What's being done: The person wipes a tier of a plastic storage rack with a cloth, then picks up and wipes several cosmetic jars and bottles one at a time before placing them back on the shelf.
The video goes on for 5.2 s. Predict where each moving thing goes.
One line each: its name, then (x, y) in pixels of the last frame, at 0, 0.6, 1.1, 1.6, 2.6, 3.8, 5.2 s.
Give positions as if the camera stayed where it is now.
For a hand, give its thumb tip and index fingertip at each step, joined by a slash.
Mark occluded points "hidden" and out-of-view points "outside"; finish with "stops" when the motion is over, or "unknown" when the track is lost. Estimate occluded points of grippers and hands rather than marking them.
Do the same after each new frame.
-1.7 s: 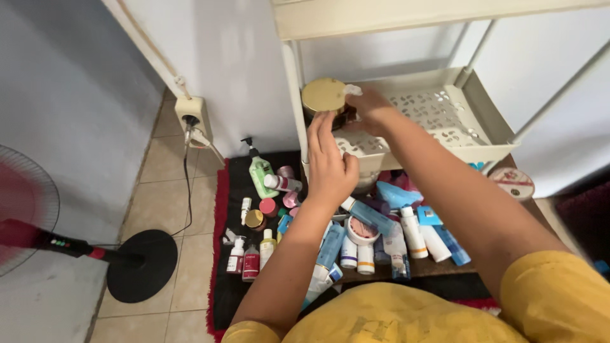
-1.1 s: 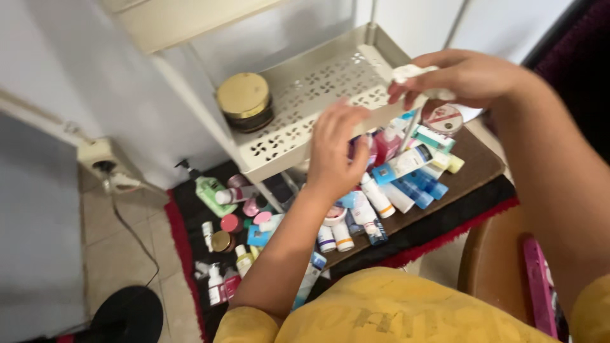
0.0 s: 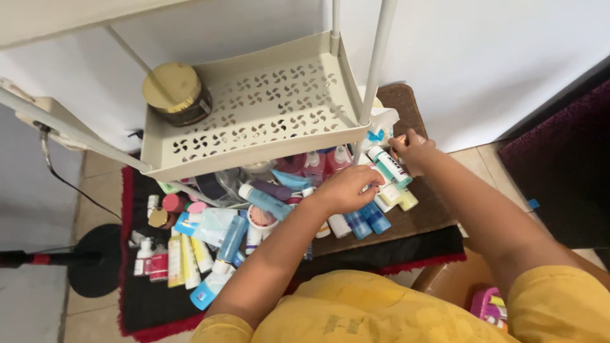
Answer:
small white cloth: (400, 141) (401, 187) hidden hidden (250, 136) hidden hidden
translucent pink jar with labelled lid: (374, 177) (378, 184) (323, 181) (257, 176) (213, 127) (143, 81) hidden
left hand: (374, 191)/(380, 184) (362, 146)/(398, 157) (279, 156)/(328, 159) (225, 156)/(269, 138) (140, 126)/(192, 106) (159, 116)/(107, 100) (275, 226)/(250, 207)
right hand: (411, 178)/(389, 141) (383, 213)/(369, 140) (359, 152)/(352, 157) (250, 202)/(240, 153) (212, 102)/(215, 109) (168, 58)/(171, 54) (265, 220)/(272, 198)

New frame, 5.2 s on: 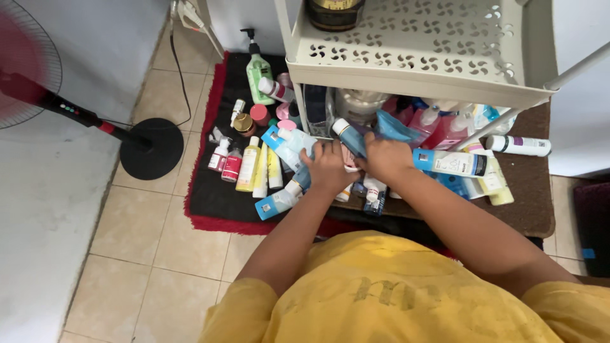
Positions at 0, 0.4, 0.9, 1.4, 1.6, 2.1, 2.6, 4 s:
small white cloth: hidden (379, 148) hidden hidden hidden hidden hidden outside
white jar with pink top: (349, 158) (335, 149) (369, 152) (399, 168) (425, 151) (413, 146) (354, 147) outside
left hand: (360, 173)/(339, 146) (344, 168)/(328, 133) (382, 174)/(367, 127) (417, 180)/(399, 124) (442, 184)/(419, 123) (370, 120)/(387, 108) (347, 113)/(347, 102) outside
right hand: (357, 163)/(371, 144) (366, 149)/(372, 134) (373, 150)/(369, 114) (392, 147)/(382, 110) (430, 114)/(411, 111) (435, 145)/(431, 115) (355, 95)/(352, 100) outside

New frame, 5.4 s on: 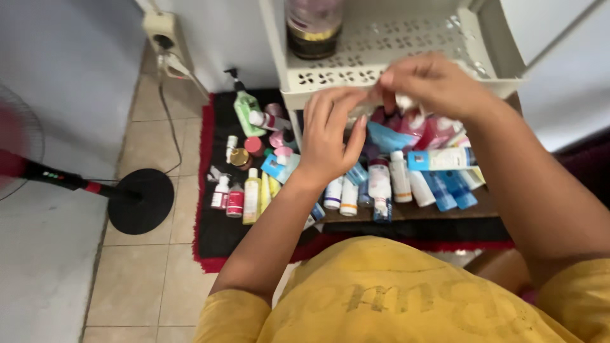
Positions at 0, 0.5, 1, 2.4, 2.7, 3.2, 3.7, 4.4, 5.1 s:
small white cloth: (405, 101) (371, 144) (350, 169) hidden hidden hidden hidden hidden hidden
blue and white lotion tube with dark cap: (440, 159) (440, 159) (440, 159) (440, 159) (440, 159) (440, 159) (438, 153) (477, 150) (397, 156)
blue bottle with white cap: (311, 190) (311, 190) (322, 176) (310, 157) (300, 161) (317, 165) stops
pale blue tube with bright blue end: (277, 167) (277, 167) (277, 167) (293, 167) (289, 173) (282, 172) stops
left hand: (363, 118)/(361, 94) (372, 177)/(368, 150) (322, 195)/(319, 176) (272, 165)/(280, 154) (264, 168)/(272, 158) (299, 168)/(302, 152) (364, 182)/(373, 163) (365, 177)/(374, 161) (355, 193)/(358, 181)
right hand: (385, 77)/(379, 95) (385, 169)/(383, 161) (341, 175)/(336, 167) (310, 176)/(314, 151) (308, 181)/(314, 160) (378, 138)/(390, 119) (443, 170)/(445, 148) (476, 173)/(479, 161) (407, 171)/(407, 148)

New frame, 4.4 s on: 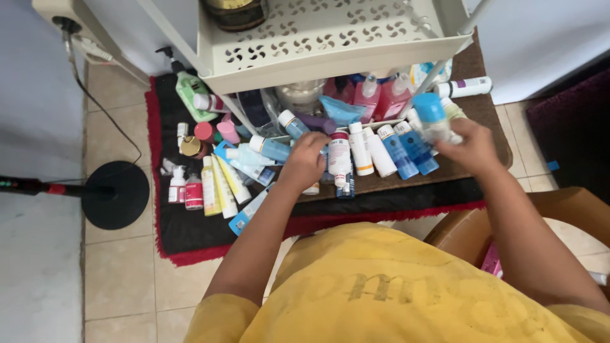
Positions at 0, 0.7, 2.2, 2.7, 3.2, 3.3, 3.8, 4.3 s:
small white cloth: hidden hidden (334, 142) (385, 129) (369, 131) (366, 131) (346, 133) hidden
blue and white lotion tube with dark cap: (435, 119) (352, 133) (360, 158) (360, 158) (367, 163) (361, 157) (278, 186) (239, 178)
blue bottle with white cap: (271, 148) (271, 148) (280, 134) (280, 153) (279, 155) (265, 194) stops
blue bottle with white cap: (295, 126) (295, 126) (309, 125) (301, 136) (301, 136) (301, 136) (301, 136) hidden
left hand: (321, 158)/(329, 141) (313, 175)/(315, 163) (295, 145)/(276, 124) (294, 155)/(286, 153) (293, 170)/(269, 148) (305, 164)/(277, 144) (285, 146)/(294, 144) (277, 137)/(282, 133)
right hand: (436, 143)/(440, 130) (366, 147)/(364, 123) (309, 150)/(310, 133) (366, 127)/(364, 127) (387, 157)/(372, 144) (384, 161)/(373, 135) (316, 124)/(317, 120) (286, 141)/(281, 134)

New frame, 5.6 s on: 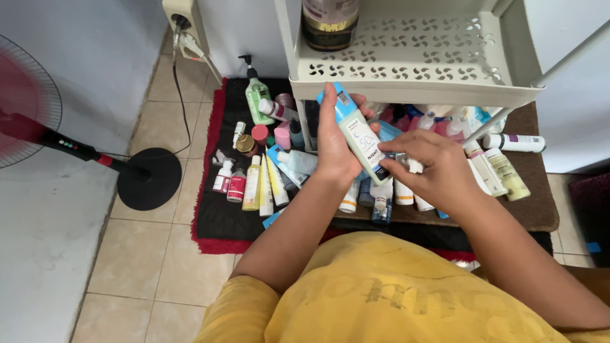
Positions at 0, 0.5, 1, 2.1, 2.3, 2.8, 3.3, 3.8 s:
small white cloth: (414, 166) (415, 167) (413, 166) (407, 162) (418, 123) hidden hidden hidden
blue and white lotion tube with dark cap: (356, 133) (354, 133) (359, 139) (366, 139) (365, 139) (349, 128) (375, 104) outside
left hand: (324, 87)/(356, 100) (331, 86)/(347, 95) (340, 90)/(351, 95) (350, 104)/(372, 116) (344, 104)/(375, 118) (319, 102)/(360, 110) (350, 80)/(379, 79) (378, 36)/(369, 7)
right hand: (385, 168)/(385, 148) (388, 173)/(387, 158) (389, 175)/(388, 174) (396, 149)/(391, 154) (418, 121)/(402, 110) (384, 200)/(352, 196) (381, 167)/(392, 129) (399, 50)/(407, 53)

